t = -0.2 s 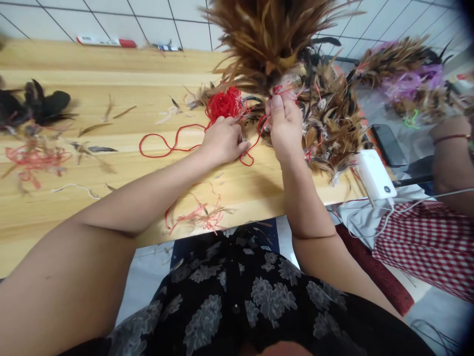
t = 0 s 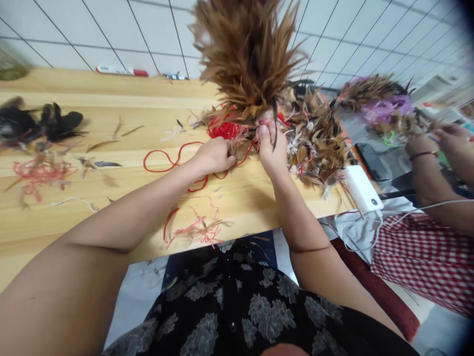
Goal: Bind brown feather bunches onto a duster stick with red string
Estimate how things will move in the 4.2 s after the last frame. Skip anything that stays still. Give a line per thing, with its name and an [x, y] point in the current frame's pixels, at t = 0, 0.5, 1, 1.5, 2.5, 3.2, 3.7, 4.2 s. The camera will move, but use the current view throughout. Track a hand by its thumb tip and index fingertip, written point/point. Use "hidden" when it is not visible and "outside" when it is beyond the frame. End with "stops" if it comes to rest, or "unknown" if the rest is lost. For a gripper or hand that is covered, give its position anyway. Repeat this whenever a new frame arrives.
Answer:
feather duster on a stick: [248, 59] [239, 69] [246, 75] [231, 78] [190, 73] [199, 64] [221, 53] [225, 71]
small brown feather bunch: [241, 148] [192, 94] [177, 106] [210, 120] [215, 121] hidden hidden hidden
left hand: [230, 158]/[230, 159] [196, 118]/[192, 111] [182, 125]/[180, 115] [243, 140]/[231, 140] [239, 134]/[233, 129] [248, 136]/[232, 127] unknown
right hand: [261, 121]/[253, 135] [254, 132]/[252, 141] [259, 127]/[256, 137] [253, 133]/[253, 138] [233, 140]/[235, 134] [239, 137]/[235, 140] [246, 128]/[240, 136] [264, 131]/[258, 128]

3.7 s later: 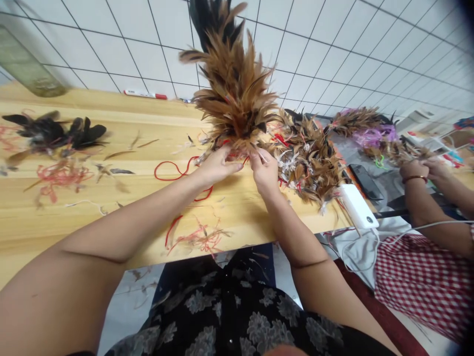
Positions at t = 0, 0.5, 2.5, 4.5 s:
feather duster on a stick: [233, 89] [235, 101] [240, 93] [311, 96]
red string: [189, 170] [229, 151] [211, 175] [229, 144]
right hand: [250, 147]/[244, 153] [265, 150]/[259, 147] [249, 149]/[250, 162] [289, 135]/[284, 145]

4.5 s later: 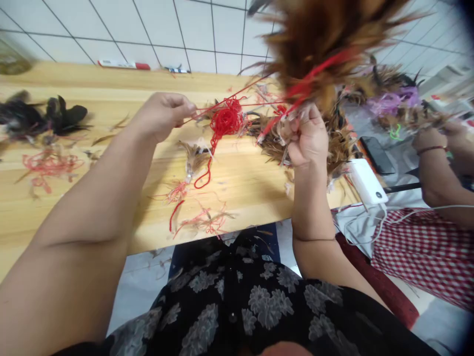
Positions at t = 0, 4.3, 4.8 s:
feather duster on a stick: [326, 44] [192, 45] [223, 39]
red string: [226, 119] [210, 156] [216, 132]
left hand: [201, 105]/[193, 116] [232, 127]/[228, 134] [222, 105]/[213, 115]
right hand: [296, 103]/[290, 116] [215, 126]/[231, 143] [233, 118]/[235, 133]

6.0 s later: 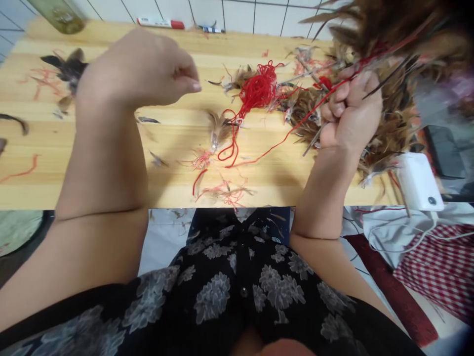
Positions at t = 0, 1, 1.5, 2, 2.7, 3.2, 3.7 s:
feather duster on a stick: [393, 35] outside outside outside outside outside outside
red string: [258, 91] [258, 91] [258, 91] [258, 91] [258, 91] [256, 103] [259, 93]
small brown feather bunch: [217, 129] outside [258, 62] hidden hidden hidden hidden
left hand: [188, 82]/[190, 86] [131, 31]/[106, 34] [295, 90]/[272, 92] unknown
right hand: [361, 71]/[347, 78] [321, 67]/[307, 92] unknown

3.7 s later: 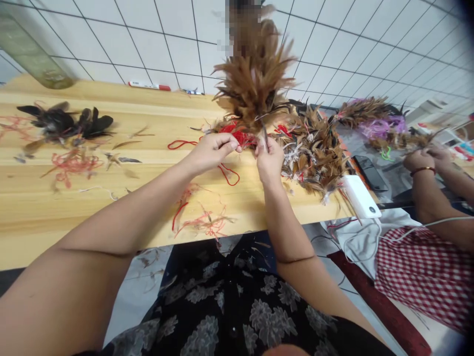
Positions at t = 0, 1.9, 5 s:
feather duster on a stick: [254, 74] [245, 71] [230, 64]
red string: [233, 136] [204, 143] [223, 132]
left hand: [241, 147]/[238, 153] [245, 153]/[249, 148] [245, 145]/[242, 156]
right hand: [258, 133]/[252, 146] [246, 133]/[254, 151] [278, 118]/[273, 126]

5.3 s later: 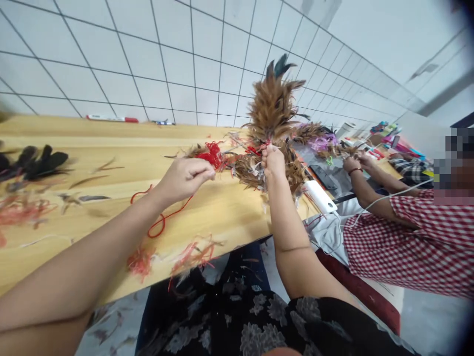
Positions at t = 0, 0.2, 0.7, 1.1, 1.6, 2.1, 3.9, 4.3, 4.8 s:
feather duster on a stick: [272, 107] [272, 109] [216, 95] [178, 121] [177, 122] [178, 111] [195, 123] [197, 120] [185, 112]
red string: [211, 156] [212, 157] [220, 158] [198, 190] stops
left hand: [215, 171]/[211, 182] [217, 181]/[207, 191] [226, 162]/[226, 153] [223, 164]/[224, 164] [216, 158]/[216, 161] unknown
right hand: [267, 139]/[265, 147] [263, 150]/[262, 146] [234, 149]/[237, 157] [223, 165]/[216, 161] [216, 166]/[215, 166] [200, 175]/[199, 172] [203, 169]/[210, 174] [210, 163]/[214, 169] [214, 165]/[210, 165]

